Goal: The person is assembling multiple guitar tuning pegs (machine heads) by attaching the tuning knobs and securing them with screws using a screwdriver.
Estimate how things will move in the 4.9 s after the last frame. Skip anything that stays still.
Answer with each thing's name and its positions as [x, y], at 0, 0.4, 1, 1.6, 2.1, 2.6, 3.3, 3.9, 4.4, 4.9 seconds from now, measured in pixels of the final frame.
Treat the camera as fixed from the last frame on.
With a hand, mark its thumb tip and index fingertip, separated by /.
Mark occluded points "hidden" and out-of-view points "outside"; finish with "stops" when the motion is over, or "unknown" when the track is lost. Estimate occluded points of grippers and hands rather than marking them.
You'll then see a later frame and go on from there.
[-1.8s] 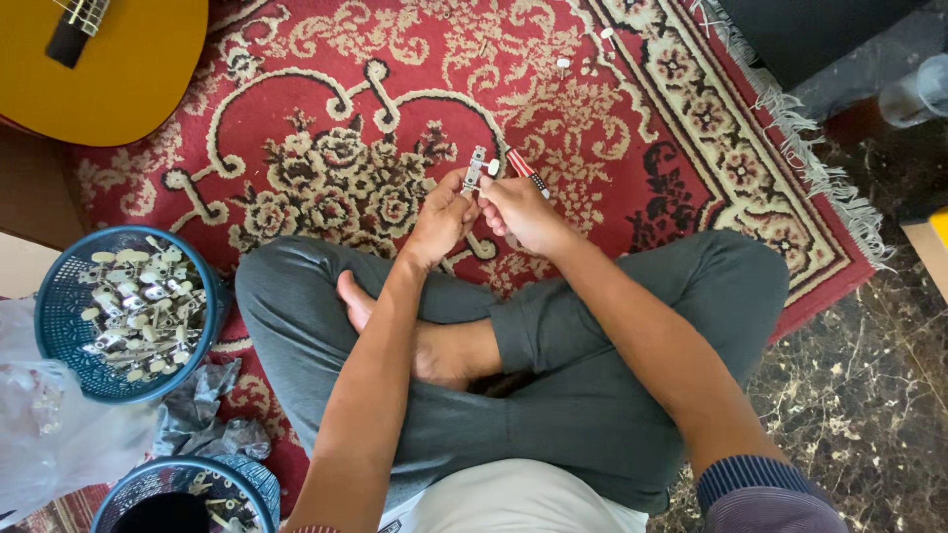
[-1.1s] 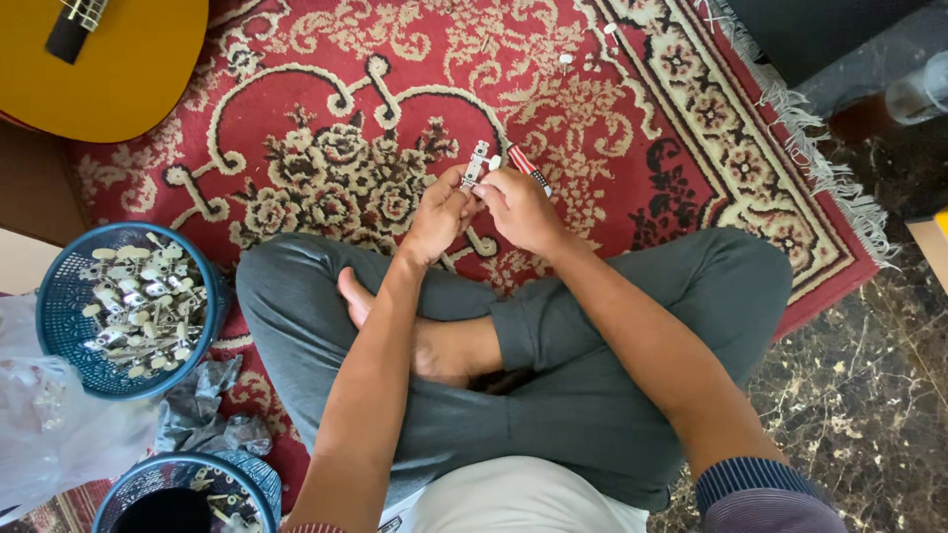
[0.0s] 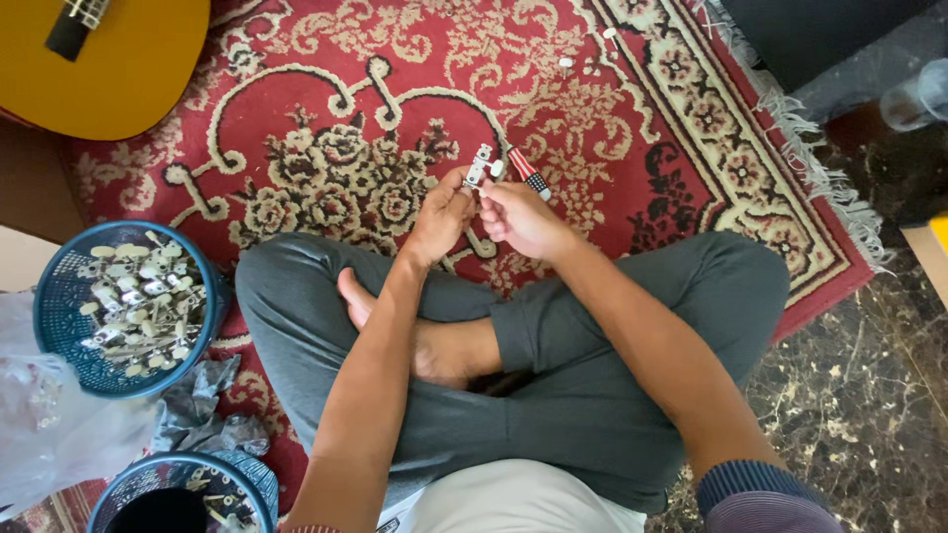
metal tuning machine plate with white knobs: [474, 176] [469, 177] [466, 177] [466, 174] [466, 176] [469, 178] [473, 192] stops
left hand: [467, 191]/[485, 173] [462, 192]/[482, 175] [459, 192]/[477, 174] [460, 189]/[477, 169] [460, 188]/[479, 170] [464, 193]/[481, 174] [477, 188]/[487, 189] [478, 190]/[487, 190] [478, 189]/[486, 190] [477, 199]/[479, 201]
right hand: [481, 180]/[487, 204] [482, 194]/[484, 201] [481, 193]/[477, 199] [485, 180]/[475, 192] [481, 189]/[476, 200] [491, 176]/[487, 178] [484, 171]/[477, 177] [490, 166]/[486, 176] stops

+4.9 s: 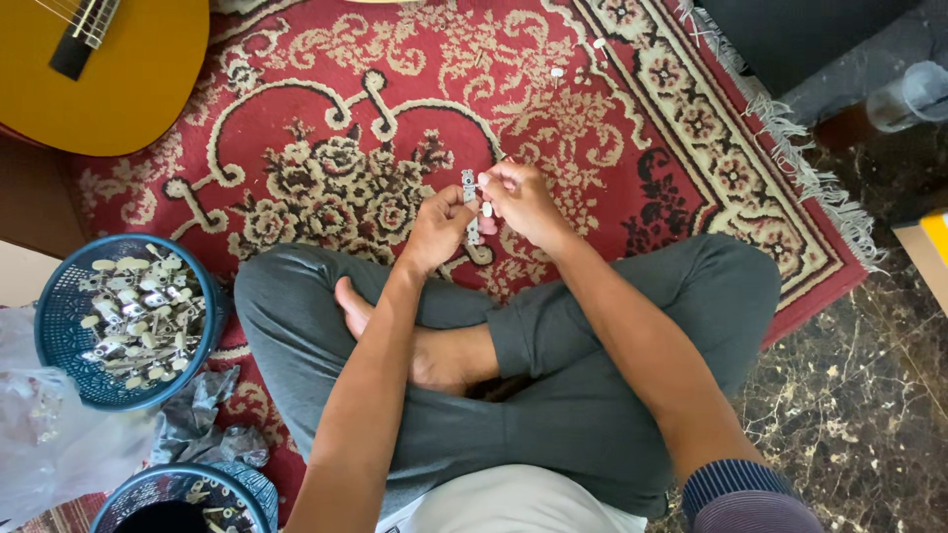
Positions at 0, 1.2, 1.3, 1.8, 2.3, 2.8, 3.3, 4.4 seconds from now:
metal tuning machine plate with white knobs: [471, 204] [462, 187] [463, 175] [450, 123] [455, 123] [456, 122] [459, 113] [470, 114]
white tuning knob with metal shaft: [598, 43] [598, 43] [598, 43] [598, 43] [598, 43] [598, 43] [592, 65] [481, 122]
left hand: [473, 207]/[475, 209] [467, 192]/[465, 191] [464, 171]/[466, 174] [444, 113]/[453, 120] [452, 116]/[462, 123] [450, 113]/[463, 118] [457, 113]/[466, 107] [470, 128]/[478, 101]
right hand: [488, 180]/[482, 190] [479, 167]/[472, 175] [483, 164]/[475, 164] [623, 78]/[621, 66] [596, 77]/[599, 55] [597, 68]/[590, 39] [596, 75]/[592, 66] [489, 133]/[481, 120]

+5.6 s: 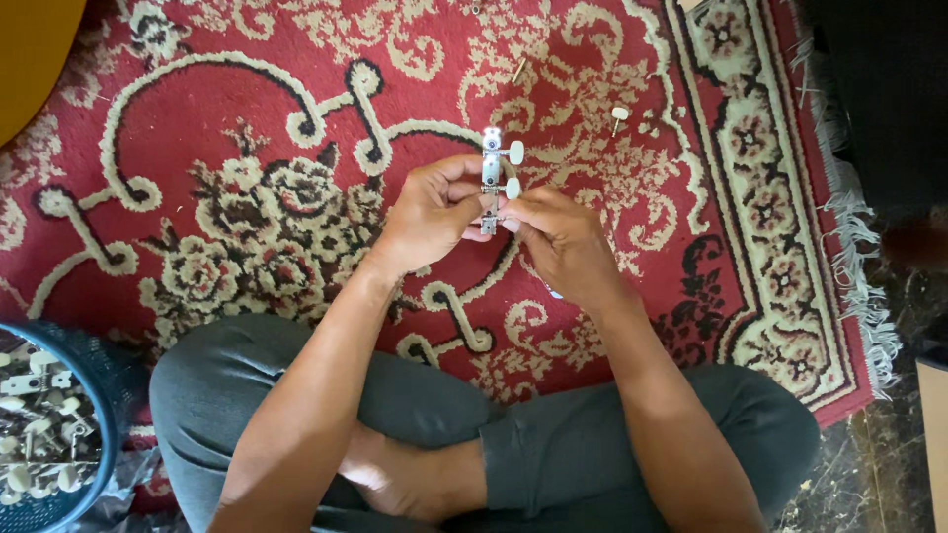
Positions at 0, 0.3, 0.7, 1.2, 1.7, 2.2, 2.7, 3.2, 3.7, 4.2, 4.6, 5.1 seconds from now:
metal tuning machine plate with white knobs: [490, 181] [486, 179] [497, 182] [488, 169] [489, 172] [489, 170] [487, 170] [480, 167] [485, 172] [481, 170] [483, 173] [468, 163]
white tuning knob with metal shaft: [510, 222] [505, 220] [511, 225] [519, 214] [521, 210] [522, 212] [516, 214] [517, 207] [523, 211] [523, 209] [521, 214] [496, 195]
left hand: [486, 198]/[503, 165] [487, 194]/[500, 160] [502, 201]/[515, 161] [496, 196]/[498, 147] [496, 201]/[499, 153] [490, 202]/[499, 150] [495, 197]/[496, 149] [489, 193]/[491, 145] [492, 200]/[495, 154] [487, 197]/[494, 152] [491, 200]/[497, 155] [481, 183]/[474, 152]
right hand: [505, 220]/[490, 209] [504, 221]/[491, 212] [510, 225]/[499, 224] [508, 216]/[511, 196] [509, 202]/[505, 227] [510, 203]/[513, 202] [506, 210]/[509, 220] [502, 217]/[505, 193] [513, 196]/[508, 235] [501, 216]/[503, 196] [504, 209]/[501, 219] [540, 117]/[529, 88]

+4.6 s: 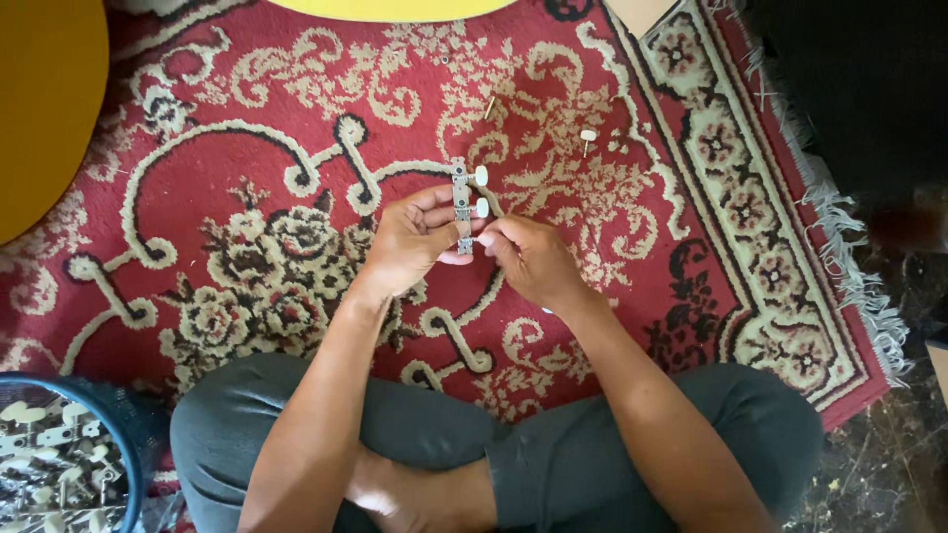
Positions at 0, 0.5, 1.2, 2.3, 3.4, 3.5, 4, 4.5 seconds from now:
metal tuning machine plate with white knobs: [462, 204] [448, 197] [433, 187] [484, 180] [468, 248] stops
white tuning knob with metal shaft: [487, 238] [477, 224] [469, 208] [519, 152] [461, 210] stops
left hand: [472, 228]/[474, 187] [462, 214]/[453, 186] [436, 187]/[439, 177] [398, 174]/[469, 194] [460, 204]/[480, 236] [461, 202]/[481, 233] [459, 209]/[473, 196] [456, 206]/[469, 213]
right hand: [486, 236]/[485, 244] [513, 148]/[499, 124] [510, 157]/[512, 159] [534, 169]/[527, 163] [489, 206]/[479, 207] [489, 205]/[480, 205] [494, 198]/[488, 187] [482, 206]/[477, 196]

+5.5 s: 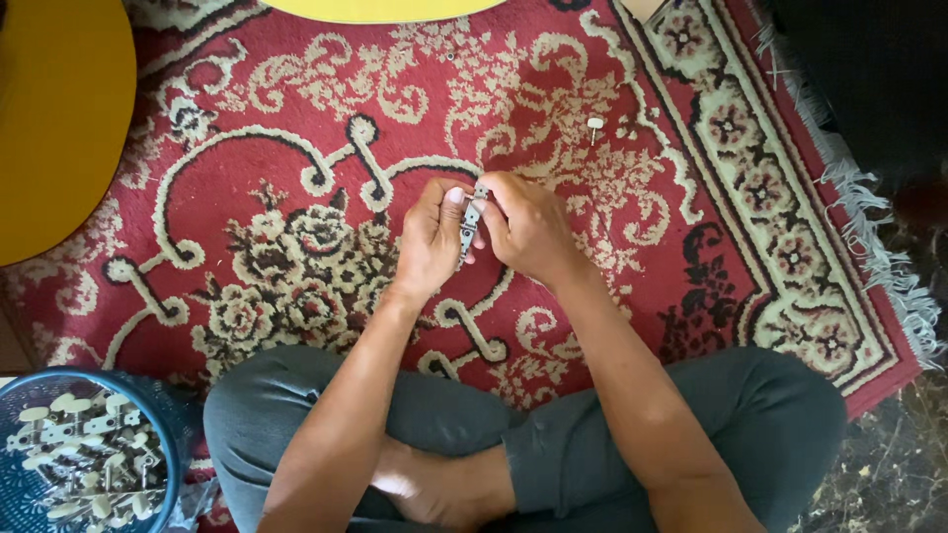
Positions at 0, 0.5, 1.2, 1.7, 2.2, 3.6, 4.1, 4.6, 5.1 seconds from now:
left hand: [458, 188]/[476, 191] [461, 198]/[475, 179] [453, 189]/[470, 177] [446, 189]/[467, 197] [458, 191]/[472, 192] [470, 199]/[476, 199] [476, 203]/[483, 206] [479, 207]/[484, 207] [484, 210]/[485, 193]
right hand: [481, 204]/[477, 187] [481, 195]/[480, 183] [506, 181]/[489, 174] [478, 198]/[481, 185] [485, 193]/[487, 183] [483, 191]/[480, 175] [484, 197]/[478, 189] [489, 199]/[480, 197] [485, 206]/[479, 202]

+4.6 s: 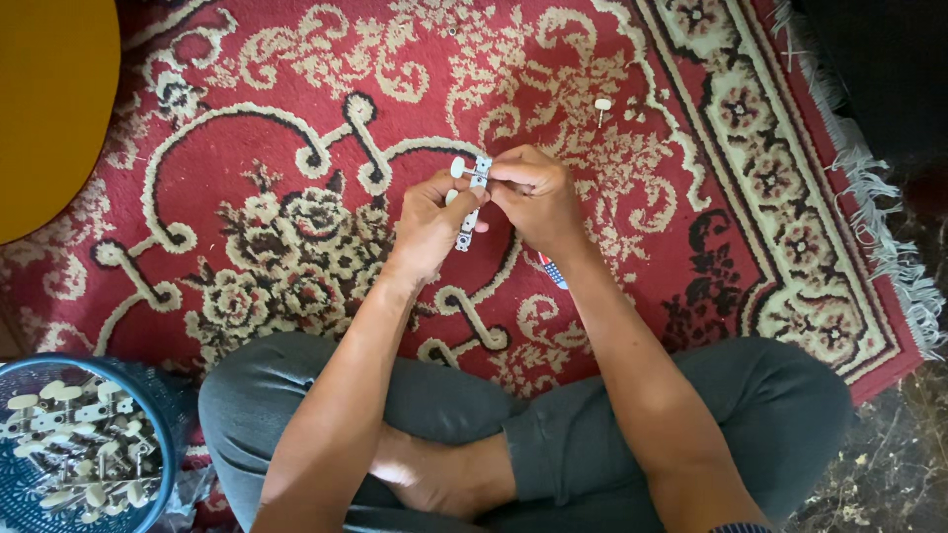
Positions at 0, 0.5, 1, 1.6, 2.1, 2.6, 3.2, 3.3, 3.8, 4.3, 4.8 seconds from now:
metal tuning machine plate with white knobs: [472, 203] [476, 206] [475, 208] [477, 206] [475, 203] [453, 186] [452, 186] [454, 187] [465, 192] [468, 195] [468, 200]
white tuning knob with metal shaft: [458, 167] [461, 174] [459, 178] [462, 176] [459, 172] [431, 159] [430, 156] [430, 157] [442, 159] [447, 164] [449, 168]
small metal gear: [452, 31] [452, 31] [452, 31] [452, 31] [452, 31] [452, 31] [452, 31] [451, 34] [523, 161] [472, 173] [468, 174]
left hand: [482, 192]/[486, 192] [486, 195]/[487, 178] [486, 201]/[494, 189] [483, 208]/[492, 196] [480, 204]/[485, 182] [456, 182]/[460, 166] [459, 184]/[446, 179] [459, 184]/[448, 180] [468, 193]/[467, 171] [469, 194]/[469, 175] [471, 199]/[475, 181]
right hand: [492, 184]/[482, 181] [488, 191]/[482, 187] [490, 198]/[480, 187] [487, 196]/[480, 188] [488, 190]/[477, 177] [493, 123]/[490, 106] [457, 33]/[452, 29] [459, 22]/[455, 32] [527, 161]/[525, 154] [486, 179]/[476, 168] [483, 182]/[466, 182]

